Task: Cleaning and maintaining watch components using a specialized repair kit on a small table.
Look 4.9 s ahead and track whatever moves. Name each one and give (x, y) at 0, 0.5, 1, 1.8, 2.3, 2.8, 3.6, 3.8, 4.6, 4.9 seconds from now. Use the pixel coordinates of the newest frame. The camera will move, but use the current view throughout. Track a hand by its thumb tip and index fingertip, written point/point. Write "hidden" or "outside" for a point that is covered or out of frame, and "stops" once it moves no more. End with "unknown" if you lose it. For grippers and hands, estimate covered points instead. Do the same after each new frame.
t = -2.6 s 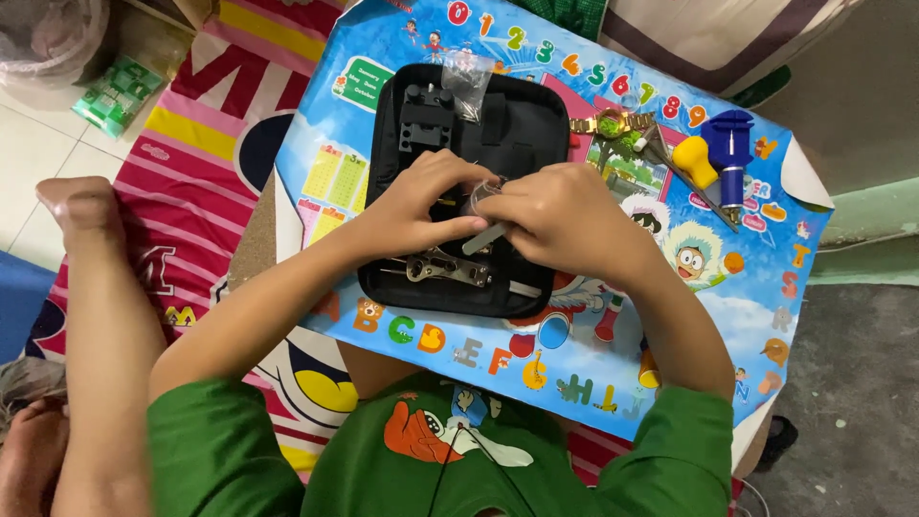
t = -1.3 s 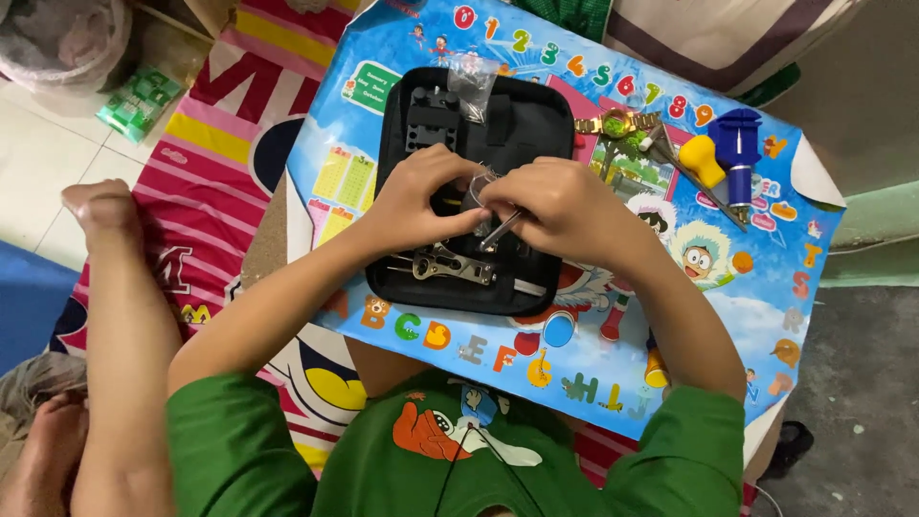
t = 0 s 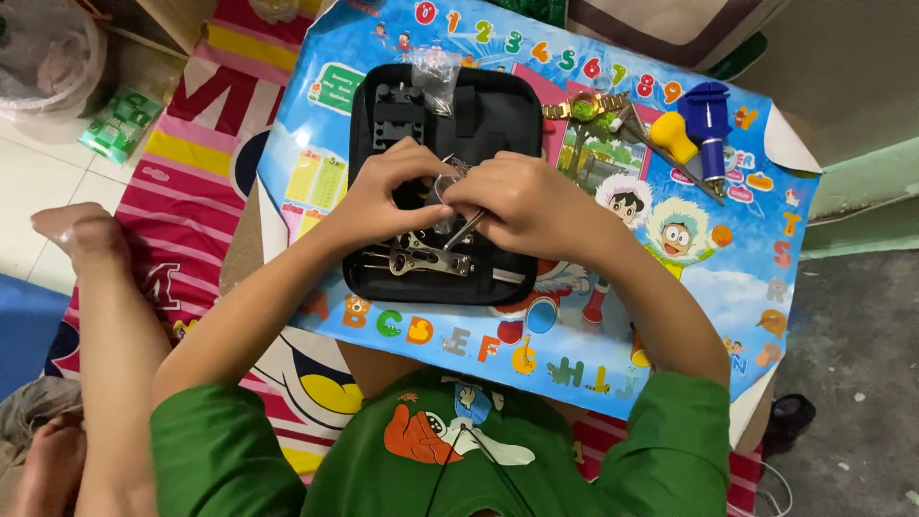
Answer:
metal tweezers: (465, 228) (530, 161) (561, 180) (552, 190) (549, 192) (541, 189) (557, 120) (528, 127) (532, 162) (519, 159)
right hand: (460, 201)/(450, 202) (510, 164)/(482, 163) (526, 190)/(518, 165) (512, 195)/(520, 192) (511, 196)/(519, 194) (506, 194)/(517, 194) (505, 137)/(488, 155) (487, 140)/(468, 159) (512, 189)/(529, 188) (504, 189)/(523, 189)

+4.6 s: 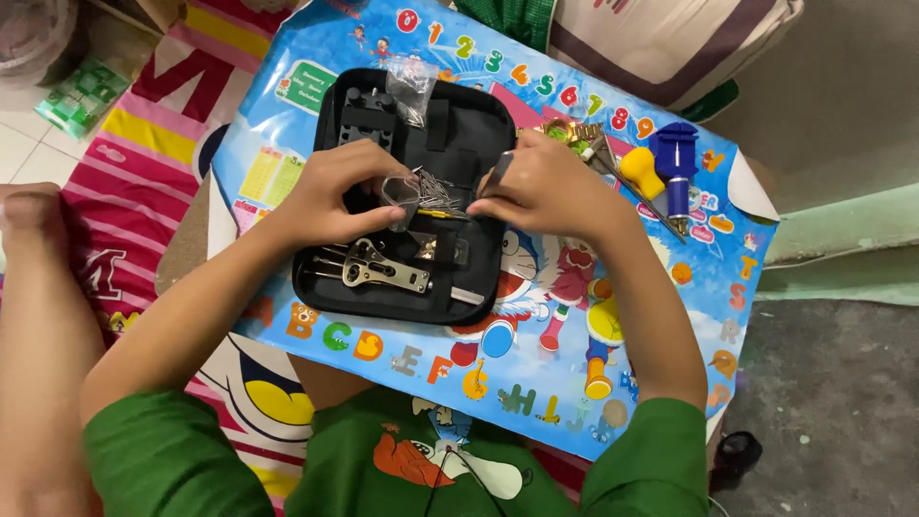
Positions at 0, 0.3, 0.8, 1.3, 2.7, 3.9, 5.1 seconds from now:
metal tweezers: (495, 175) (484, 171) (480, 197) (500, 179) (519, 151) (491, 183) (493, 192)
left hand: (406, 212)/(412, 182) (405, 212)/(410, 180) (404, 213)/(410, 184) (406, 215)/(412, 186) (414, 226)/(418, 196) stops
right hand: (472, 201)/(492, 202) (466, 200)/(486, 202) (464, 210)/(492, 211) (470, 193)/(485, 202) (464, 169)/(477, 182) (471, 202)/(491, 204) (472, 202)/(488, 204)

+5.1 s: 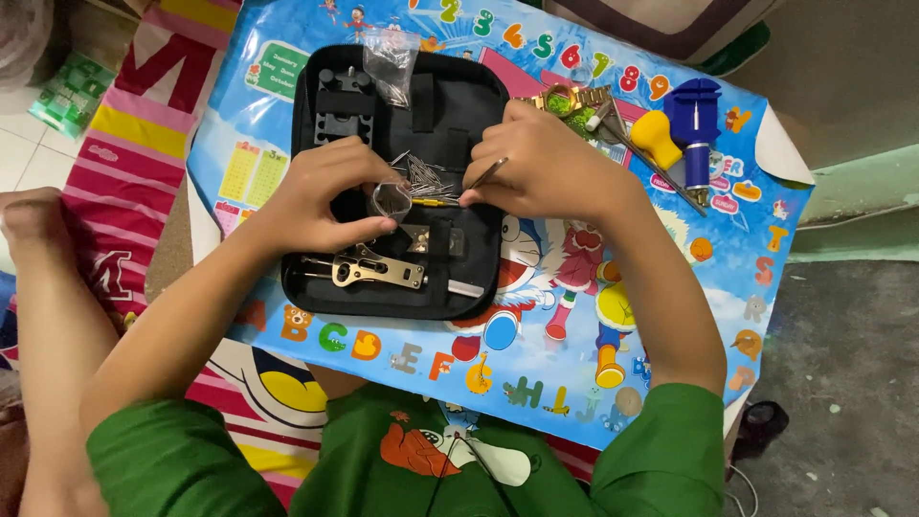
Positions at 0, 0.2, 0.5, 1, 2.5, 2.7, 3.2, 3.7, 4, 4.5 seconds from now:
metal tweezers: (484, 177) (492, 171) (492, 165) (478, 164) (478, 178) (484, 171) (471, 173) (464, 185) (480, 177) (474, 189)
right hand: (462, 188)/(479, 189) (461, 195)/(475, 191) (439, 191)/(440, 178) (442, 175)/(452, 173) (420, 198)/(443, 201) (424, 184)/(444, 188) (450, 198)/(469, 192) (450, 194)/(469, 197) (448, 190)/(467, 191) (413, 206)/(425, 204)

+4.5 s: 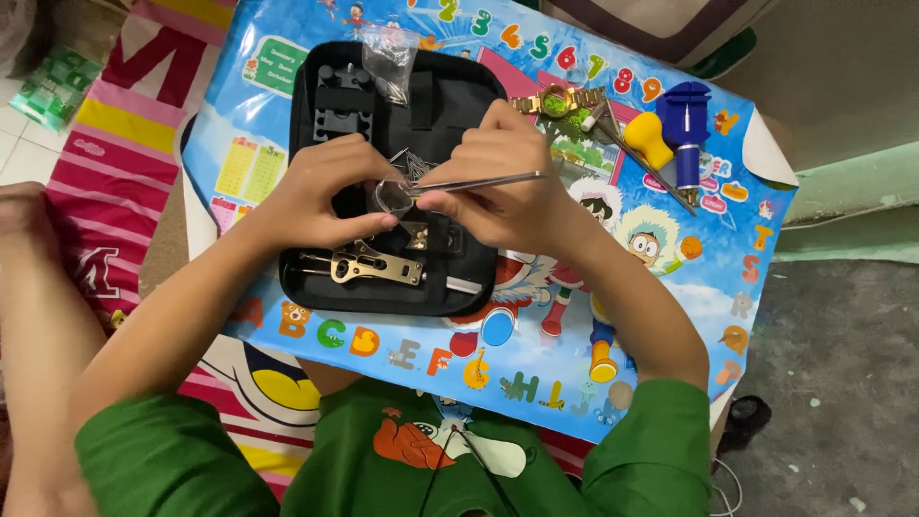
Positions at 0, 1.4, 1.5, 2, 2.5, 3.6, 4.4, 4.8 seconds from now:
metal tweezers: (477, 182) (469, 187) (466, 187) (477, 182) (534, 157) (495, 175) (482, 157) (502, 131)
right hand: (416, 199)/(428, 197) (445, 204)/(470, 205) (443, 204)/(468, 205) (447, 192)/(478, 199) (468, 178)/(473, 174) (450, 184)/(458, 192) (448, 163)/(477, 193) (466, 147)/(484, 182)

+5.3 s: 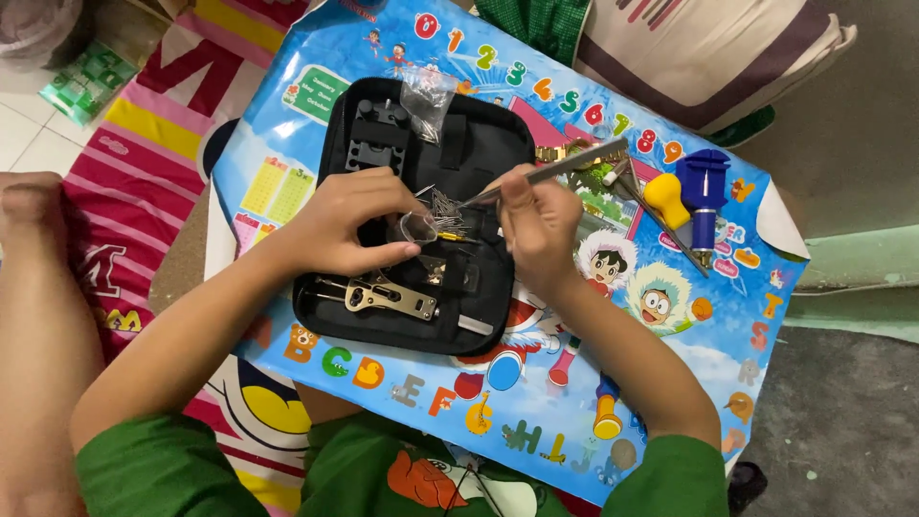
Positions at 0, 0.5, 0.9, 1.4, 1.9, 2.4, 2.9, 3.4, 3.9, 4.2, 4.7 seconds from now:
metal tweezers: (546, 172) (532, 170) (498, 196) (490, 213) (563, 177) (527, 181) (514, 197) (515, 204) (510, 209) (518, 207) (545, 213)
right hand: (516, 171)/(490, 228) (491, 170)/(486, 216) (472, 217)/(500, 231) (465, 228)/(489, 238) (511, 181)/(507, 222) (479, 184)/(472, 208) (471, 210)/(483, 219) (468, 213)/(483, 223) (465, 218)/(480, 228) (473, 210)/(483, 223) (488, 217)/(479, 229)

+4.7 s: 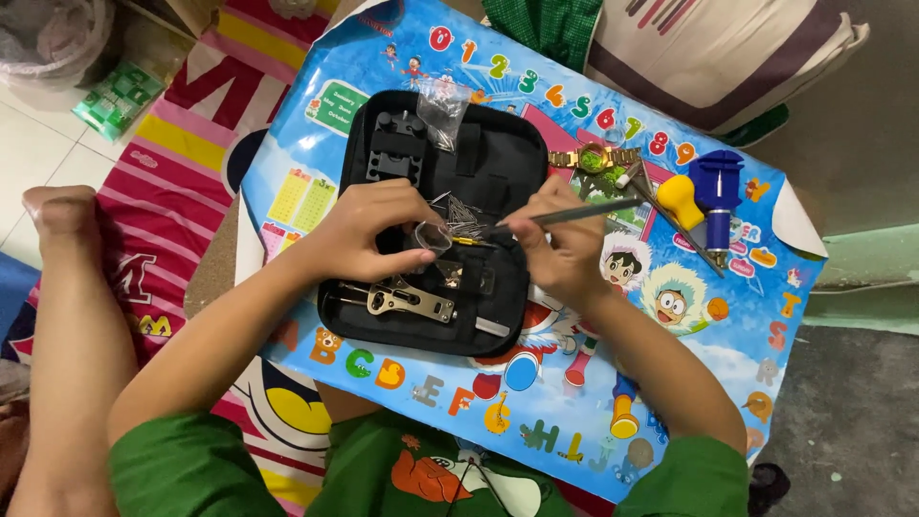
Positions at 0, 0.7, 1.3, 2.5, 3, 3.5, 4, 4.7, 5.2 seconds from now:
black watch repair kit case: (434, 223) (434, 223) (434, 223) (424, 241) (422, 275) (415, 275) (387, 295) (406, 255) (427, 258)
metal tweezers: (563, 215) (521, 224) (574, 200) (506, 181) (534, 256) (556, 299) (537, 338) (413, 398) (431, 380)
small clear plastic tube: (431, 238) (434, 240) (433, 241) (418, 241) (426, 214) (392, 231) (288, 366) (289, 251) (349, 191)
left hand: (438, 253)/(443, 231) (439, 256)/(443, 234) (440, 257)/(443, 235) (428, 241)/(433, 230) (437, 212)/(440, 209) (397, 232)/(404, 220) (299, 361)/(299, 340) (293, 241)/(303, 234) (349, 183)/(361, 177)
right hand: (507, 220)/(497, 232) (473, 222)/(473, 233) (522, 202)/(525, 222) (498, 173)/(505, 170) (550, 252)/(535, 239) (577, 316)/(567, 318) (513, 345)/(525, 353) (413, 380)/(415, 391) (415, 375)/(414, 356)

